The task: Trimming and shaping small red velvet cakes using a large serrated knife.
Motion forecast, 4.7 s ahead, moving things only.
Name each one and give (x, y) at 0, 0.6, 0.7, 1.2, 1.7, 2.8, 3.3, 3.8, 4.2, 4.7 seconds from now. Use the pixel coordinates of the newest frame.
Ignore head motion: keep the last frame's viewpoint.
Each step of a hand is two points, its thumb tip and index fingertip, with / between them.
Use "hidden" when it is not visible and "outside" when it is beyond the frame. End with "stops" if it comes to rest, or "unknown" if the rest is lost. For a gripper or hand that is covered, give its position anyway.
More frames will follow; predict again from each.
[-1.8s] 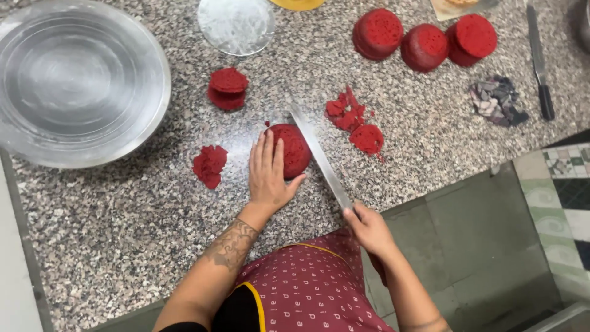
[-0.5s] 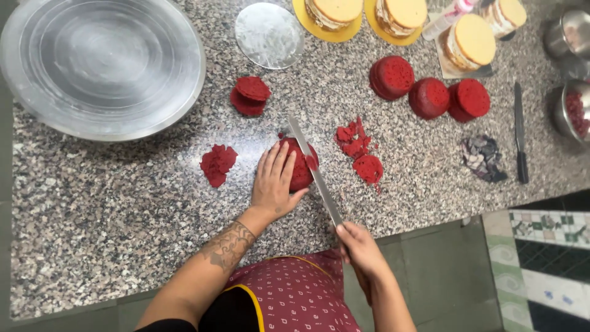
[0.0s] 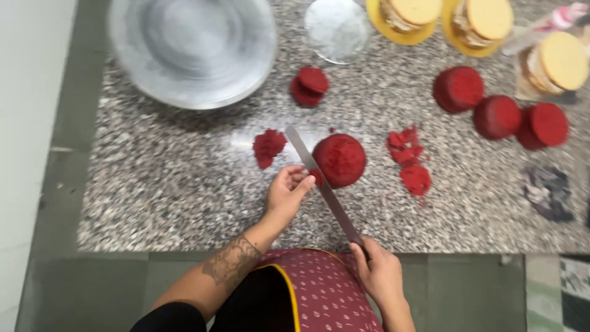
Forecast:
long serrated knife with wooden handle: (334, 205) (354, 210) (353, 212) (358, 212) (373, 210) (369, 205) (367, 212) (359, 223) (354, 208) (351, 203)
left hand: (309, 178)/(300, 164) (275, 152)/(275, 150) (270, 142)/(271, 139) (276, 155)/(266, 131) (270, 145)/(262, 126) (350, 190)/(329, 136) (345, 187)/(340, 142) (344, 183)/(339, 139) (343, 186)/(323, 136) (340, 187)/(315, 142)
right hand: (353, 245)/(358, 240) (362, 248)/(366, 243) (361, 249)/(365, 248) (363, 251)/(365, 246) (372, 250)/(371, 260) (368, 225)/(366, 237) (367, 236)/(367, 246) (359, 251)/(363, 262) (356, 232)/(360, 239) (353, 223)/(358, 234)

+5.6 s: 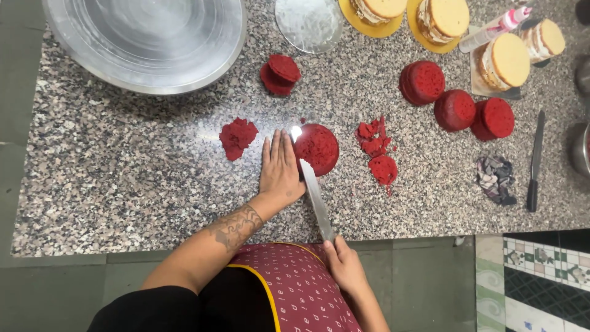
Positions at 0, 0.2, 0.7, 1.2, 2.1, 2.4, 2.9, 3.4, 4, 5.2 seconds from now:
long serrated knife with wooden handle: (322, 217) (324, 228) (335, 218) (347, 138) (382, 166) (427, 175) (447, 196) (454, 197) (467, 207) (489, 262)
thin round red velvet cake slice: hidden hidden (321, 129) (311, 61) (299, 58) stops
left hand: (315, 177)/(283, 135) (319, 179)/(282, 134) (315, 182)/(285, 134) (315, 183)/(287, 137) (315, 183)/(290, 136) (319, 179)/(292, 133) (317, 178)/(291, 134) (317, 179)/(290, 134) (319, 182)/(288, 134) outside
right hand: (327, 242)/(332, 250) (331, 253)/(336, 261) (338, 250)/(334, 259) (363, 180)/(367, 176) (366, 208)/(358, 199) (403, 232)/(396, 219) (421, 255)/(418, 236) (415, 238)/(414, 227) (419, 257)/(419, 240) (384, 271)/(428, 262)

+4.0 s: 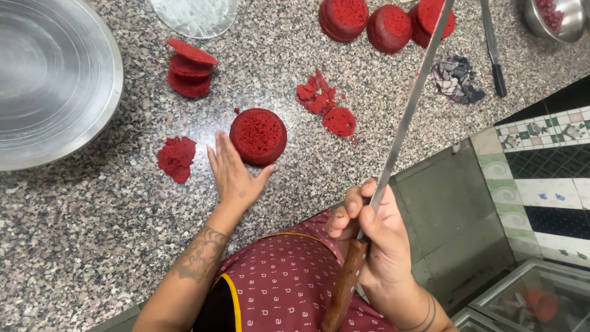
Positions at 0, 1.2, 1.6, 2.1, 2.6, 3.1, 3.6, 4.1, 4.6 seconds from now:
long serrated knife with wooden handle: (398, 143) (432, 190) (445, 218) (453, 213) (452, 212) (430, 183) (414, 147) (430, 159) (439, 188)
left hand: (274, 167)/(221, 132) outside/(317, 331) outside/(308, 326) outside outside/(321, 329) outside outside outside outside
right hand: (369, 211)/(367, 193) (342, 238)/(379, 213) (340, 239)/(379, 224) (346, 234)/(389, 219) (347, 234)/(388, 223) (353, 226)/(384, 208) (333, 221)/(360, 198) (367, 224)/(393, 195) (354, 227)/(390, 211)

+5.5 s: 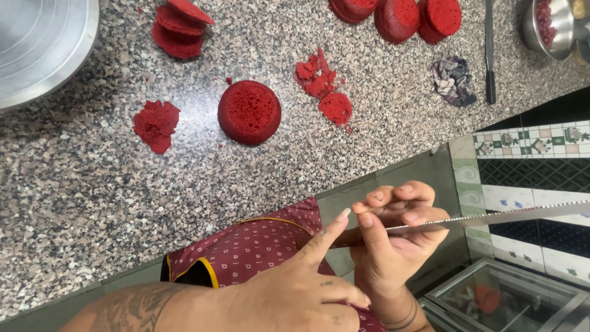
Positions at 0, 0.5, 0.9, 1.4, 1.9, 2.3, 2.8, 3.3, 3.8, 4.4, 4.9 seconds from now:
long serrated knife with wooden handle: (470, 220) (468, 230) (468, 243) (460, 207) (441, 183) (441, 186) (431, 152) (441, 168) (421, 169) (424, 174) (432, 178)
left hand: (341, 327)/(329, 323) (344, 330)/(337, 325) (344, 328)/(342, 325) outside (343, 331)/(339, 324) (345, 329)/(340, 325) outside/(337, 328) outside/(342, 327) outside (376, 306)/(389, 308) outside
right hand: (363, 214)/(404, 218) (359, 216)/(402, 222) (355, 219)/(399, 229) (365, 225)/(400, 211) (378, 214)/(396, 204) (373, 215)/(393, 206) (390, 206)/(376, 201) (384, 216)/(375, 210) (404, 225)/(395, 220) (393, 225)/(388, 218) (392, 222)/(385, 215)

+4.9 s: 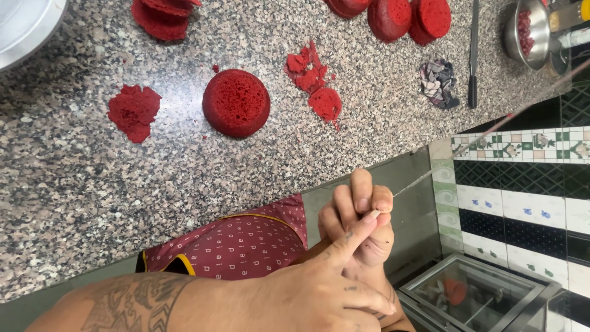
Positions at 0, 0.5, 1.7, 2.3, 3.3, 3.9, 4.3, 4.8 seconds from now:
long serrated knife with wooden handle: (427, 175) (437, 188) (443, 201) (455, 244) (448, 187) (454, 193) (424, 154) (422, 208)
left hand: outside/(365, 327) (377, 233)/(380, 210) (334, 231)/(340, 216) (362, 291)/(375, 261) (405, 283)/(387, 213) (405, 287)/(392, 208) (361, 220)/(361, 193) (317, 218)/(321, 201)
right hand: (386, 218)/(380, 211) (377, 211)/(372, 203) (409, 211)/(409, 200) (427, 233)/(426, 225) (469, 294)/(450, 217) (465, 297)/(453, 215) (463, 272)/(441, 203) (468, 248)/(435, 190)

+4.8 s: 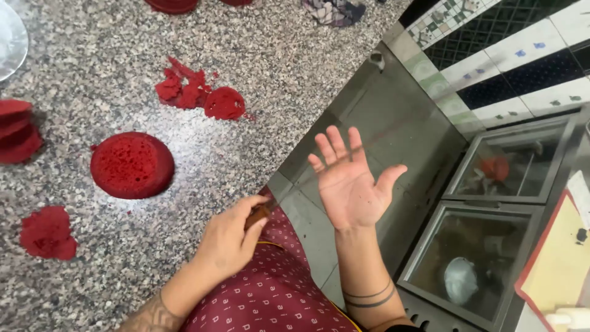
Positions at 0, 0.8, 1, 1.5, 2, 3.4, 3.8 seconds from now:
long serrated knife with wooden handle: (355, 150) (368, 176) (372, 178) (371, 178) (375, 178) (382, 178) (346, 122)
left hand: (262, 218)/(260, 200) (288, 261)/(297, 217) (288, 263)/(297, 219) (288, 256)/(294, 212) (286, 254)/(294, 214) (287, 263)/(297, 221) (297, 217)/(294, 170)
right hand: (410, 166)/(351, 130) (440, 195)/(376, 140) (438, 203)/(373, 146) (452, 194)/(382, 142) (459, 186)/(390, 144) (464, 203)/(452, 104) (330, 176)/(309, 155)

